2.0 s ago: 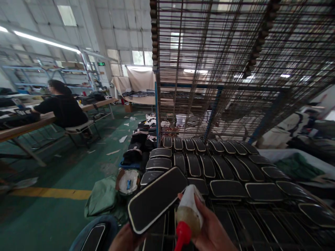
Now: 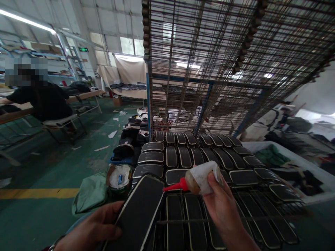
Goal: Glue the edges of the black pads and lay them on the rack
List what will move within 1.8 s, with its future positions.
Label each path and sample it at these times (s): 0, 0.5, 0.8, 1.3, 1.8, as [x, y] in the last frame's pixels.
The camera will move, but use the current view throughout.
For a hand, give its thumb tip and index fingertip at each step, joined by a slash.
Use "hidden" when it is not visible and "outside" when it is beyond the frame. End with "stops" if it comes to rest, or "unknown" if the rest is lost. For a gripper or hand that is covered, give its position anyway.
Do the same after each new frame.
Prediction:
glue bottle with red nozzle: [202, 178] [192, 192] [189, 201] [185, 217] [186, 230]
black pad with white edging: [138, 215] [133, 219] [132, 224] [129, 231] [127, 223]
left hand: [123, 234]/[140, 214] [126, 229]/[140, 209] [126, 226]/[140, 204] [127, 219]/[138, 199] [125, 211]/[132, 197]
right hand: [210, 172]/[208, 165] [202, 185]/[199, 177] [198, 193]/[196, 183] [196, 212]/[192, 192] [200, 232]/[193, 201]

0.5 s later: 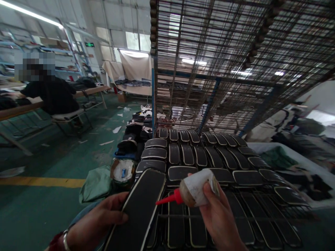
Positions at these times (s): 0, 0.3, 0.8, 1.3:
glue bottle with red nozzle: [196, 189] [192, 197] [188, 213] [189, 225]
black pad with white edging: [137, 211] [136, 215] [133, 222] [131, 214]
left hand: [130, 220]/[144, 202] [131, 217]/[144, 197] [132, 210]/[142, 193] [129, 203]/[136, 190]
right hand: [207, 182]/[203, 174] [202, 190]/[200, 180] [200, 208]/[196, 189] [204, 228]/[197, 198]

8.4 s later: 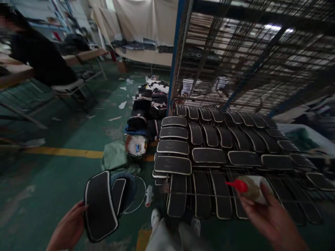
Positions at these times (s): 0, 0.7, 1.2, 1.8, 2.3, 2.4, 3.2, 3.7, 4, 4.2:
glue bottle with red nozzle: [253, 190] outside outside outside outside outside outside outside outside outside
black pad with white edging: hidden outside outside outside outside outside [241, 248] [237, 238] [231, 239] [227, 241]
right hand: [255, 188]/[251, 181] outside unknown

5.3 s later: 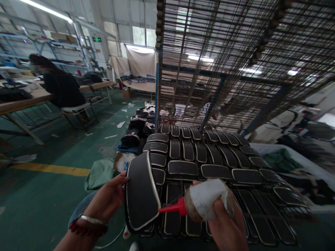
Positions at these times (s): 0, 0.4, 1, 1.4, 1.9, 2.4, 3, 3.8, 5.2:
glue bottle with red nozzle: [205, 200] [212, 198] [202, 204] [189, 200] [174, 212] [199, 207] [207, 180] [222, 155] [213, 182]
black pad with white edging: [141, 192] [148, 186] [147, 183] [143, 178] [162, 176] [171, 180] [166, 182] [164, 190] [161, 197]
left hand: [130, 180]/[129, 173] [132, 185]/[130, 182] [134, 184]/[130, 179] [132, 184]/[131, 176] [163, 187]/[165, 182] unknown
right hand: [218, 198]/[213, 181] [227, 198]/[222, 181] [216, 206]/[213, 185] [203, 191]/[196, 183] [186, 200]/[175, 194] [207, 192]/[193, 186] [213, 168]/[204, 158] [231, 148]/[227, 139] [224, 176]/[219, 167]

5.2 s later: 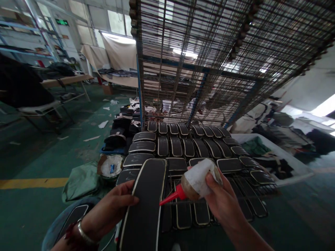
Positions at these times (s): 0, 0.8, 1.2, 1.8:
glue bottle with red nozzle: [198, 181] [200, 200] [187, 204] [185, 166]
black pad with white edging: [144, 206] [139, 202] [138, 189] [157, 202]
left hand: [143, 201]/[151, 186] [136, 189]/[139, 181] [133, 184]/[133, 177] [151, 206]/[158, 186]
right hand: [208, 173]/[203, 164] [213, 199]/[206, 176] [200, 193]/[195, 183] [190, 162]/[192, 156]

